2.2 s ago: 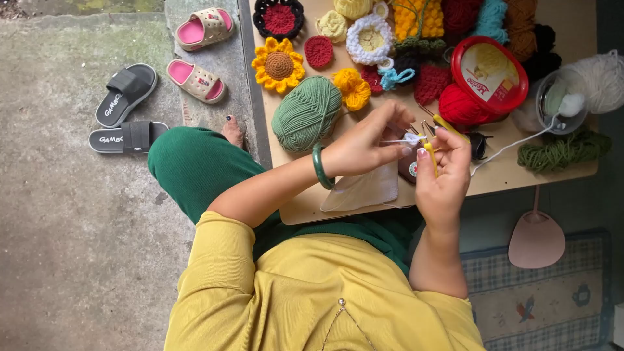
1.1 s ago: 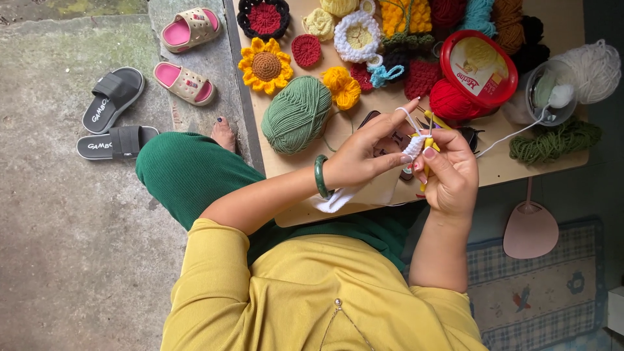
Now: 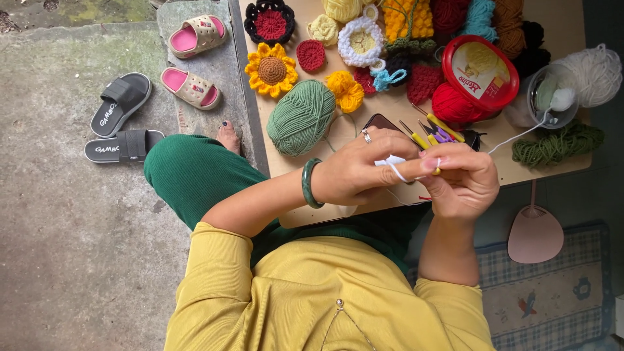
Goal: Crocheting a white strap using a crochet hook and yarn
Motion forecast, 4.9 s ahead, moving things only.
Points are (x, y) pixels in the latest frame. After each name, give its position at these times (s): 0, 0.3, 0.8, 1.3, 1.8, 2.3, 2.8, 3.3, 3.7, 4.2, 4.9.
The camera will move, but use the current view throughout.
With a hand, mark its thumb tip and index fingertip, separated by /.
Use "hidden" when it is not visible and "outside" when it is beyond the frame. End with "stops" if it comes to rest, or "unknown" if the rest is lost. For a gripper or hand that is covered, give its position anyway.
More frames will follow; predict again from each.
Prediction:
white crocheted strap piece: (390, 162) (345, 203) (332, 195) (329, 197) (329, 199) (330, 202) (336, 205) (338, 207) (340, 207) (351, 202) (351, 202)
yellow-handled crochet hook: (436, 171) (424, 158) (420, 155) (412, 169) (409, 174) (410, 175) (414, 170) (412, 172) (411, 178) (416, 181) (415, 176)
left hand: (411, 177)/(434, 165) (405, 162)/(416, 111) (398, 157)/(414, 97) (390, 166)/(424, 122) (388, 167)/(424, 123) (389, 167)/(425, 122) (394, 163)/(426, 119) (395, 166)/(428, 121) (397, 172)/(432, 121) (397, 164)/(428, 118) (404, 162)/(435, 128)
right hand: (419, 175)/(442, 167) (422, 160)/(429, 152) (420, 160)/(423, 143) (414, 181)/(412, 168) (422, 186)/(408, 178) (418, 185)/(408, 175) (417, 180)/(412, 168) (416, 182)/(411, 170) (413, 186)/(410, 175) (414, 186)/(412, 168) (414, 179)/(414, 165)

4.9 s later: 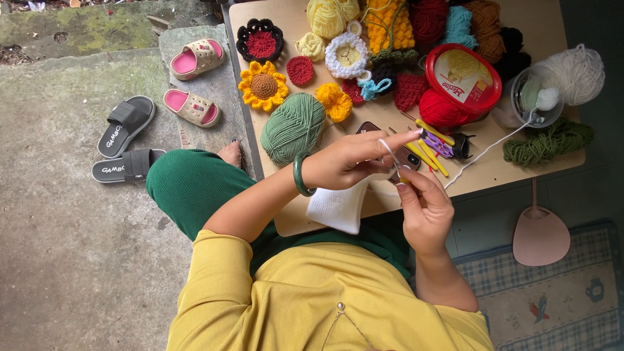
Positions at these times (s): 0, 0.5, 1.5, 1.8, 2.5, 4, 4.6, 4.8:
yellow-handled crochet hook: (403, 179) (408, 177) (416, 179) (408, 185) (411, 185) (426, 189) (415, 193) (411, 196)
left hand: (387, 165)/(411, 132) (392, 170)/(398, 100) (388, 164)/(402, 104) (389, 174)/(407, 110) (400, 185)/(414, 130) (387, 176)/(410, 136) (391, 190)/(418, 140) (389, 194)/(416, 149)
right hand: (402, 183)/(401, 169) (405, 180)/(415, 172) (411, 181)/(415, 176) (407, 190)/(409, 182) (414, 188)/(416, 183) (425, 190)/(427, 186) (411, 194)/(412, 176) (411, 196)/(403, 183)

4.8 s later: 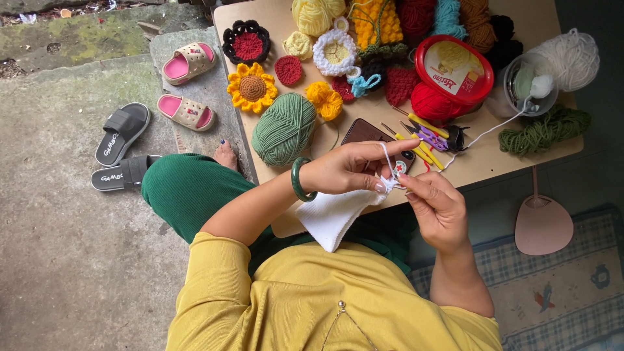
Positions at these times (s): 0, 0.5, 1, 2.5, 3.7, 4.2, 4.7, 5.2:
white crocheted strap piece: (333, 214) (337, 212) (337, 211) (355, 204) (322, 213) (320, 223) (342, 223) (337, 217)
yellow-handled crochet hook: (408, 190) (409, 188) (425, 193) (404, 181) (405, 182) (398, 188) (406, 183) (415, 186)
left hand: (384, 189)/(409, 142) (386, 187)/(413, 145) (387, 186)/(412, 144) (392, 177)/(392, 110) (371, 173)/(407, 132) (385, 189)/(404, 131) (399, 189)/(401, 130) (389, 183)/(404, 141)
right hand: (407, 190)/(398, 177) (417, 196)/(400, 185) (424, 199)/(401, 186) (408, 184)/(412, 163) (407, 188)/(404, 176) (401, 189)/(402, 166) (410, 188)/(414, 171) (414, 187)/(419, 184)

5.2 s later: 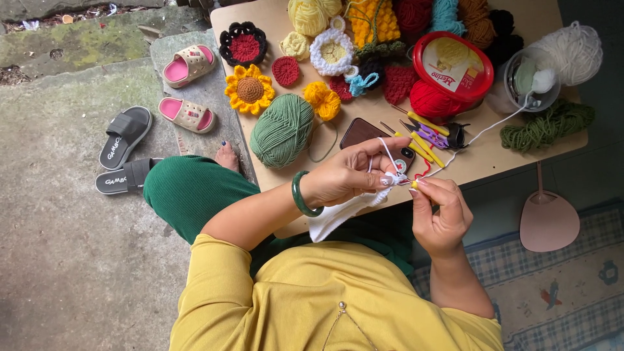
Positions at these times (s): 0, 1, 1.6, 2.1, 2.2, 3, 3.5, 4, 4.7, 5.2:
yellow-handled crochet hook: (414, 184) (421, 190) (423, 194) (411, 188) (410, 190) (405, 185) (403, 188) (404, 182) (403, 184) (401, 191)
right hand: (414, 185)/(418, 182) (420, 190)/(421, 187) (422, 196)/(424, 191) (412, 198)/(405, 186) (413, 199)/(403, 191) (410, 195)/(397, 179) (402, 195)/(399, 173) (408, 192)/(399, 174) (408, 196)/(399, 180) (404, 195)/(402, 172)

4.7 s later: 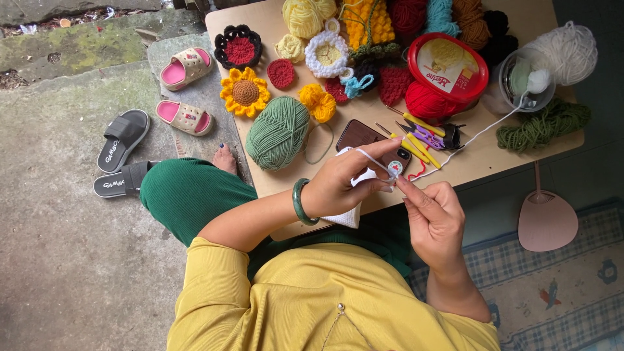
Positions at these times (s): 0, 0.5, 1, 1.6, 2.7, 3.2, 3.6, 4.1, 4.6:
white crocheted strap piece: (344, 214) (345, 213) (342, 215) (335, 215) (334, 218) (326, 215) (326, 215) (336, 218) (334, 219)
yellow-handled crochet hook: (402, 185) (400, 192) (406, 182) (412, 189) (416, 187) (419, 195) (421, 194) (408, 192) (408, 195)
left hand: (393, 184)/(398, 137) (389, 181)/(401, 142) (394, 189)/(390, 117) (386, 191)/(393, 123) (389, 190)/(396, 135) (382, 189)/(400, 144) (381, 189)/(400, 144) (388, 198)/(401, 143) (388, 196)/(402, 144)
right hand: (406, 196)/(398, 180) (403, 196)/(401, 172) (402, 186)/(408, 175) (408, 196)/(408, 188) (414, 187)/(421, 185) (417, 194)/(419, 190) (423, 193)/(422, 193) (406, 197)/(401, 185) (416, 203)/(401, 193)

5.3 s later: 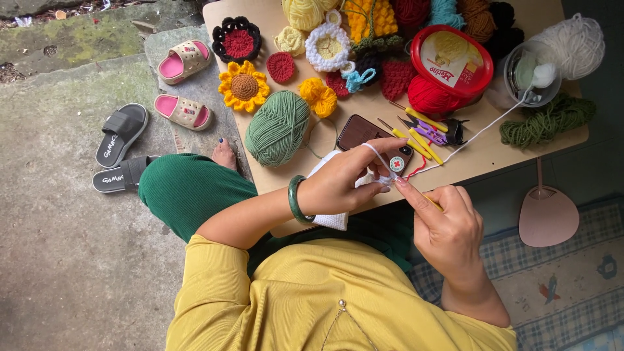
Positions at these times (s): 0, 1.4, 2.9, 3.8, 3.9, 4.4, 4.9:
yellow-handled crochet hook: (429, 199) (402, 185) (405, 180) (418, 188) (418, 188) (416, 193) (409, 192)
left hand: (387, 185)/(403, 135) (394, 188)/(390, 120) (393, 185)/(395, 130) (382, 185)/(399, 140) (381, 183)/(400, 139) (383, 194)/(401, 144) (389, 194)/(401, 147)
right hand: (420, 199)/(396, 186) (403, 189)/(407, 175) (405, 184)/(412, 180) (417, 187)/(422, 186) (418, 187)/(421, 187) (410, 197)/(413, 184) (412, 199)/(403, 187)

